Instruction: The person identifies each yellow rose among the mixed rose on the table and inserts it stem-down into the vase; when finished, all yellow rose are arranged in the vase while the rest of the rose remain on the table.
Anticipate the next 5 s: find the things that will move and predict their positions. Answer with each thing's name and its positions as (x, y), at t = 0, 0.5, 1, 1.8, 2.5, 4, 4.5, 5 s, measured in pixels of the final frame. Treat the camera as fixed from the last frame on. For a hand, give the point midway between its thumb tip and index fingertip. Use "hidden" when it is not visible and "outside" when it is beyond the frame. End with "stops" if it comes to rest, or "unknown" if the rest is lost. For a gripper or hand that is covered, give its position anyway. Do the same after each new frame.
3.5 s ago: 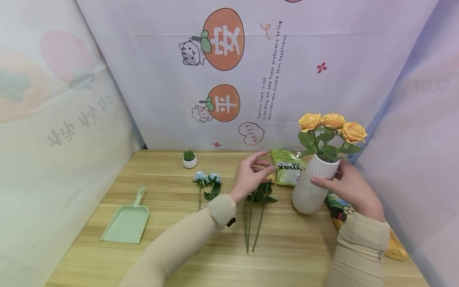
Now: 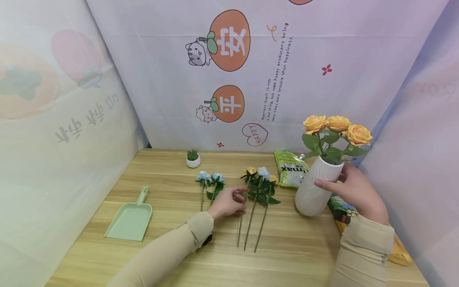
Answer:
yellow rose with green stem: (246, 195) (245, 185) (245, 174) (247, 148) (258, 120) (319, 94) (322, 111) (323, 125)
left hand: (252, 199) (250, 189) (250, 179) (252, 154) (264, 127) (326, 104) (326, 119) (328, 135)

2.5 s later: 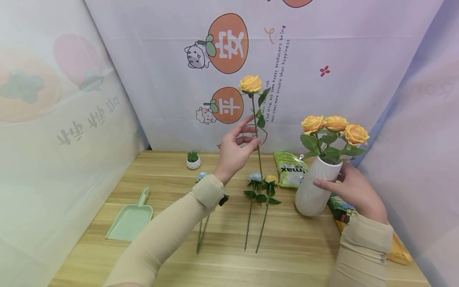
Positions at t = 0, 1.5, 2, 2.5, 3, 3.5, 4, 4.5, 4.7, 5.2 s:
yellow rose with green stem: (256, 121) (315, 95) (318, 112) (319, 125) (315, 134) (316, 137) (319, 142) (320, 147) stops
left hand: (263, 128) (323, 104) (324, 119) (325, 135) (321, 136) (322, 137) (325, 148) (326, 152) (325, 153) (311, 153)

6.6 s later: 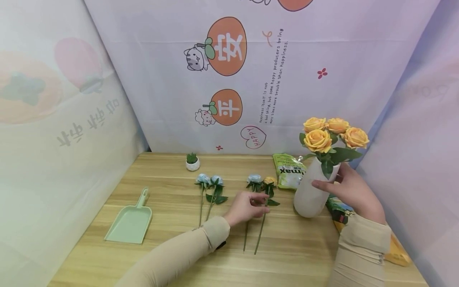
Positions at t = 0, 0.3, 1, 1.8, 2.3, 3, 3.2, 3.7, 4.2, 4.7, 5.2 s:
yellow rose with green stem: (267, 203) (267, 203) (267, 202) (266, 203) (264, 201) (263, 184) (264, 180) (266, 160) (273, 132) (303, 106) (338, 93)
left hand: (274, 204) (273, 206) (273, 209) (271, 210) (269, 209) (270, 194) (270, 190) (274, 170) (282, 143) (312, 122) (348, 112)
right hand: (325, 179) (324, 175) (324, 177) (324, 179) (324, 175) (325, 179) (324, 178) (324, 176) (325, 180) (324, 169) (325, 176)

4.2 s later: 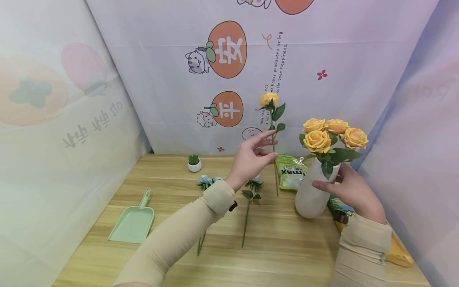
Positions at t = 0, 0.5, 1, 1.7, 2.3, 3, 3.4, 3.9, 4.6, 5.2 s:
yellow rose with green stem: (273, 132) (301, 107) (335, 94) (330, 98) (330, 100) (329, 118) (331, 130) (338, 150) (333, 154) (335, 154)
left hand: (282, 144) (311, 123) (346, 113) (340, 112) (340, 115) (336, 135) (335, 138) (332, 134) (327, 146) (297, 158)
right hand: (326, 180) (324, 169) (326, 176) (325, 172) (326, 174) (322, 173) (323, 174) (323, 171) (322, 172) (323, 175)

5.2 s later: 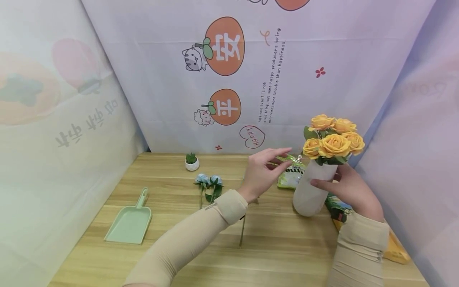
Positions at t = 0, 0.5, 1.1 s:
left hand: (296, 157) (261, 170) (242, 182)

